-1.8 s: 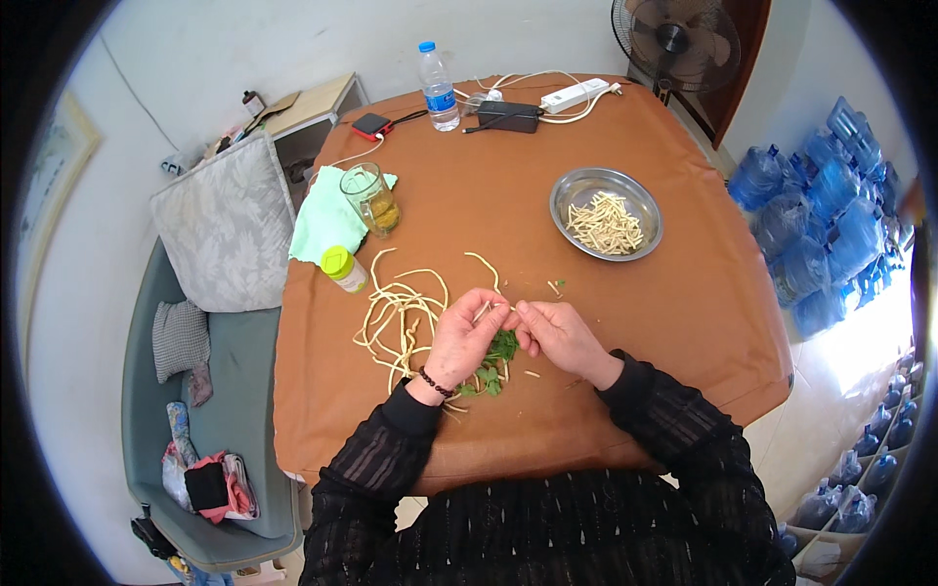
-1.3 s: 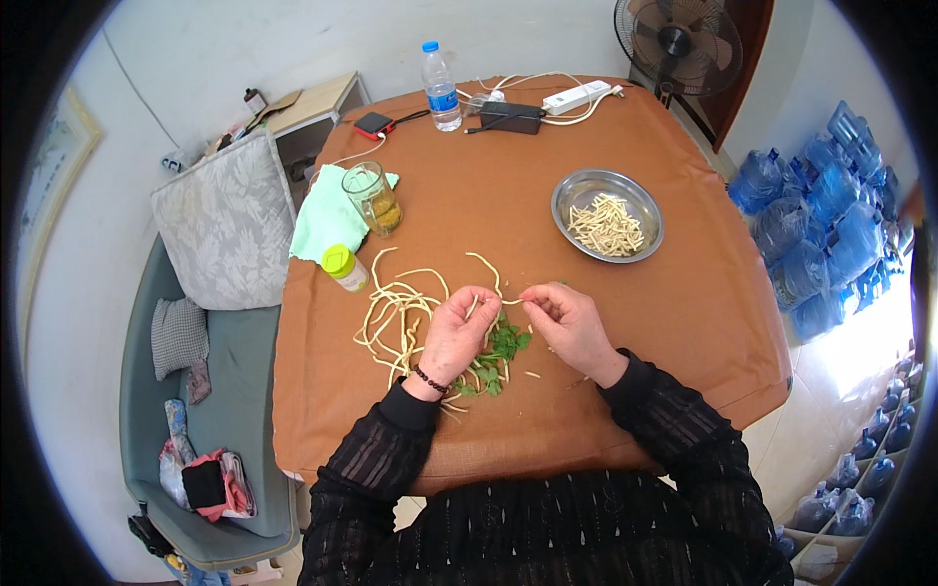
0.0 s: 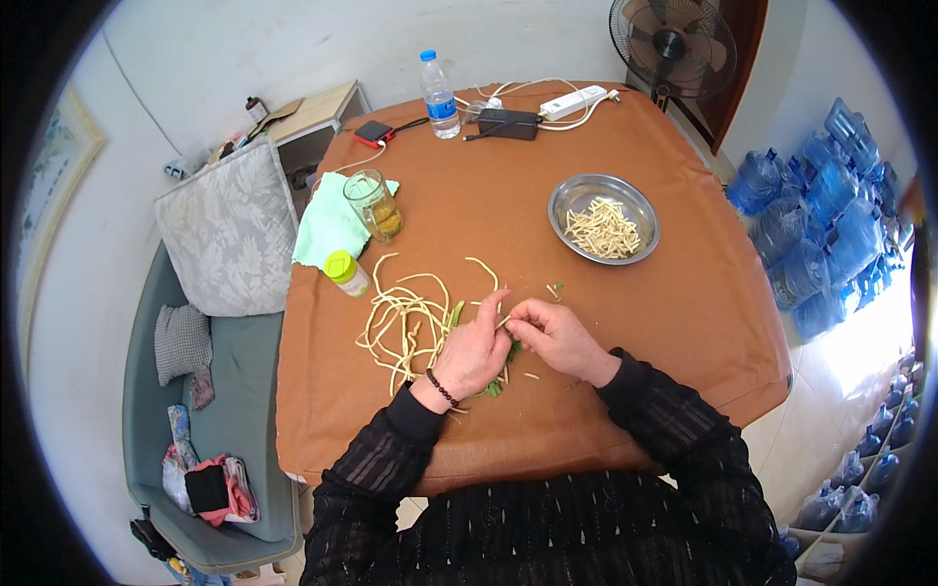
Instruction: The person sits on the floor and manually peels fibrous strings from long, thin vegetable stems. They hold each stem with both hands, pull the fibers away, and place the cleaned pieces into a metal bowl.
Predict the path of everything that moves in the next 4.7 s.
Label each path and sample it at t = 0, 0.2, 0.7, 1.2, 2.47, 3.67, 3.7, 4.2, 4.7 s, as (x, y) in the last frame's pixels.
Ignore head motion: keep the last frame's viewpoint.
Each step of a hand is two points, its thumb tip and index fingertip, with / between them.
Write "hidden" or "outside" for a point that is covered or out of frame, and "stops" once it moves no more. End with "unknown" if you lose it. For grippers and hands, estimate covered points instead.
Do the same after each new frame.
short pale vegetable stem: (503, 322) (509, 330) (601, 234) hidden hidden hidden hidden hidden hidden
long pale vegetable stem: (492, 274) (492, 274) (492, 274) (506, 294) (502, 295) (478, 291) (481, 294) (498, 304) (506, 313)
left hand: (505, 330)/(500, 293) (510, 339)/(506, 298) (465, 305)/(462, 278) (488, 323)/(477, 323) (483, 300)/(483, 296) (472, 297)/(467, 289) (475, 300)/(471, 292) (496, 314)/(492, 303) (504, 320)/(503, 314)
right hand: (514, 322)/(514, 326) (510, 329)/(511, 331) (594, 242)/(585, 240) (536, 296)/(534, 299) (551, 274)/(542, 276) (532, 323)/(536, 324) (535, 316)/(537, 313) (521, 318)/(521, 308) (518, 321)/(526, 318)

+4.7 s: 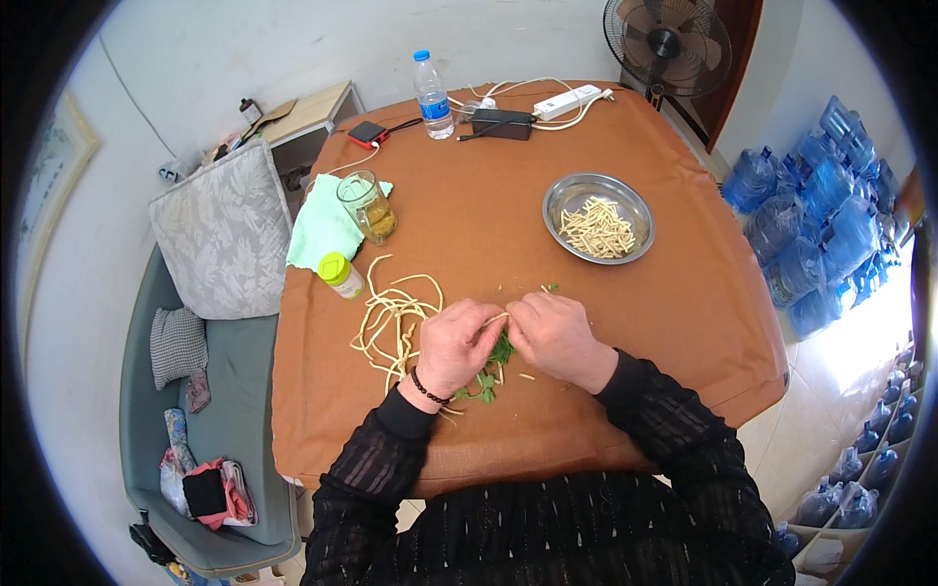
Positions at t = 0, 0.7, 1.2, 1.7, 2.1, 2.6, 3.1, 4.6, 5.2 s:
left hand: (499, 321)/(498, 315) (494, 322)/(495, 282) (490, 314)/(492, 306) (499, 317)/(498, 311) (489, 310)/(490, 304) (493, 318)/(495, 292) (490, 315)/(489, 309) (490, 316)/(489, 316) (488, 310)/(502, 324)
right hand: (513, 322)/(522, 319) (513, 311)/(506, 305) (521, 312)/(519, 312) (523, 313)/(531, 310) (551, 293)/(557, 296) (520, 301)/(515, 310) (525, 303)/(521, 315) (572, 257)/(568, 268) (526, 297)/(521, 305)

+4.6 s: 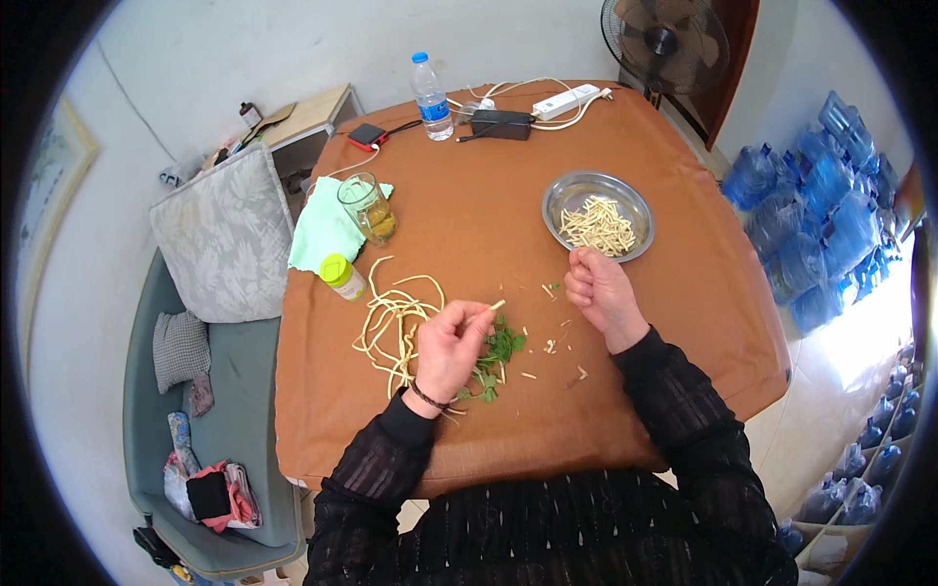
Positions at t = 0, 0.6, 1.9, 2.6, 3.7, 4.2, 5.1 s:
long pale vegetable stem: (495, 306) (508, 305) (591, 223) hidden hidden hidden hidden
long pale vegetable stem: hidden hidden (482, 314) (456, 274) (490, 296) (497, 305) (495, 310)
left hand: (490, 316)/(490, 316) (489, 311)/(502, 324) (465, 306)/(468, 298) (416, 281)/(414, 277) (467, 308)/(468, 301) (476, 318)/(476, 314) (472, 320)/(474, 324)
right hand: (572, 257)/(568, 268) (526, 297)/(521, 305) (588, 238)/(593, 220) (506, 342)/(508, 337) (528, 300)/(529, 290) (529, 297)/(530, 287) (533, 306)/(530, 295)

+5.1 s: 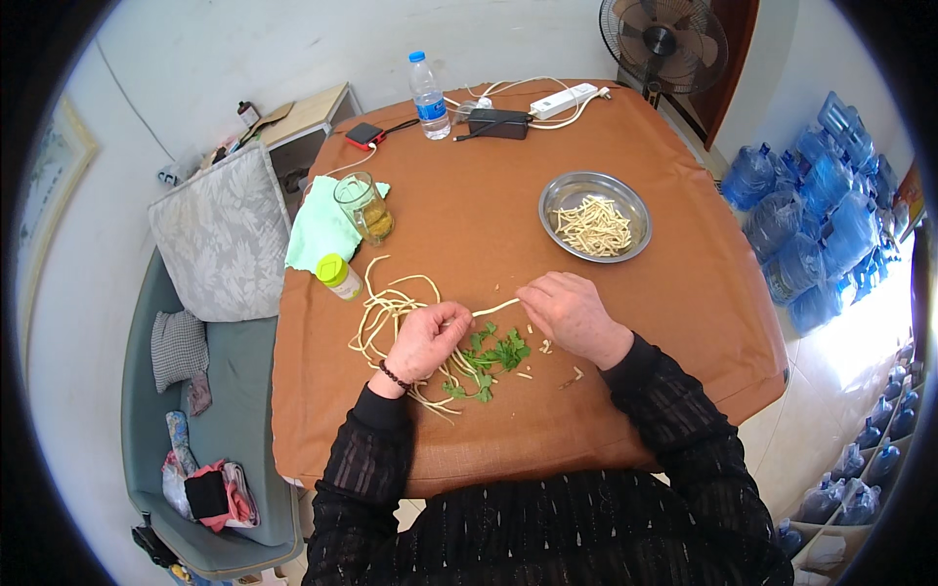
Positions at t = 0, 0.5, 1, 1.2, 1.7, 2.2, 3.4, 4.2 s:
long pale vegetable stem: (491, 309) (507, 305) (488, 295) (488, 298) (496, 303) (493, 299) (501, 352) (499, 330)
left hand: (468, 320)/(470, 324) (490, 324)/(495, 331) (471, 308)/(473, 306) (470, 310)/(469, 305) (484, 315)/(484, 311) (487, 317)/(485, 305) (493, 355)/(494, 358) (493, 337)/(490, 329)
right hand: (530, 306)/(526, 295) (531, 286)/(539, 288) (542, 298)/(548, 299) (535, 294)/(536, 281) (523, 307)/(522, 298) (559, 257)/(548, 268) (515, 344)/(509, 344) (503, 338)/(514, 341)

